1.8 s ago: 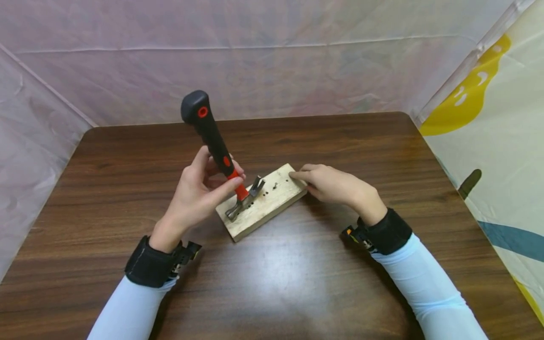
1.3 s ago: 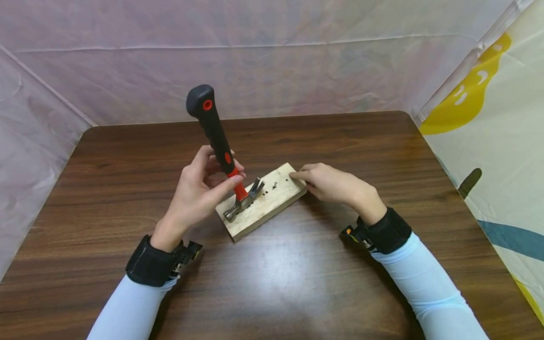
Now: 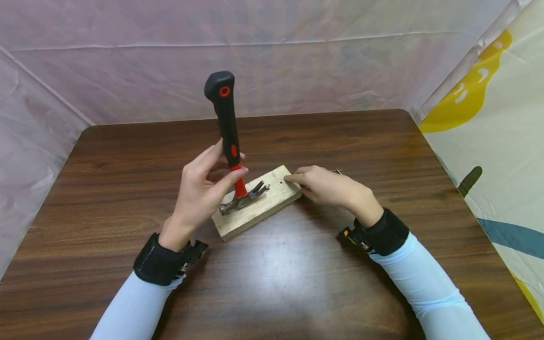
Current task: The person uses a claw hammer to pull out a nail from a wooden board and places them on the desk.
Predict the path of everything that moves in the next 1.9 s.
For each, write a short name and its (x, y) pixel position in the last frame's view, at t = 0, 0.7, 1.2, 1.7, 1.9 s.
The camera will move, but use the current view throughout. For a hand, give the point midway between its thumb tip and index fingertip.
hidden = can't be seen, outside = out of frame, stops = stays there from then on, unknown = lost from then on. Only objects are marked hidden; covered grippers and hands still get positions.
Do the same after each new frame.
claw hammer with black and red handle: (231, 147) (250, 148) (260, 148) (268, 145) (269, 145)
left hand: (240, 156) (253, 155) (260, 153) (268, 153) (269, 153)

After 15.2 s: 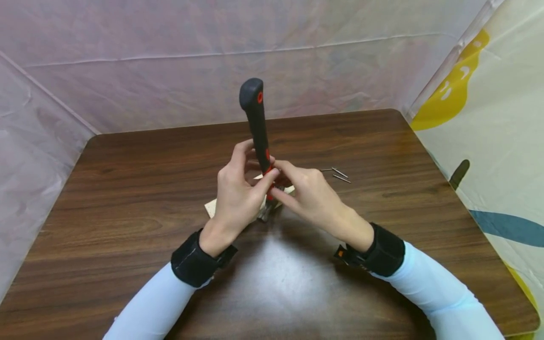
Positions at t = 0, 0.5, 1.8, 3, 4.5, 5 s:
claw hammer with black and red handle: (262, 151) (267, 152) (293, 153) (322, 155) stops
left hand: (270, 157) (275, 157) (275, 161) (240, 162) (236, 168) (234, 168)
right hand: (266, 178) (270, 178) (289, 180) (315, 178) (316, 172) (311, 167)

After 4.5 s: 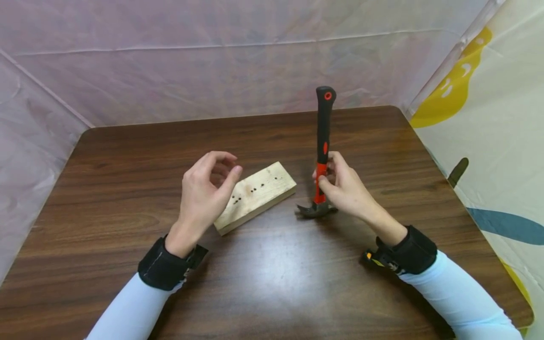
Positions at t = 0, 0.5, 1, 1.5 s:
right hand: (316, 169) (312, 164) (312, 154) (313, 154)

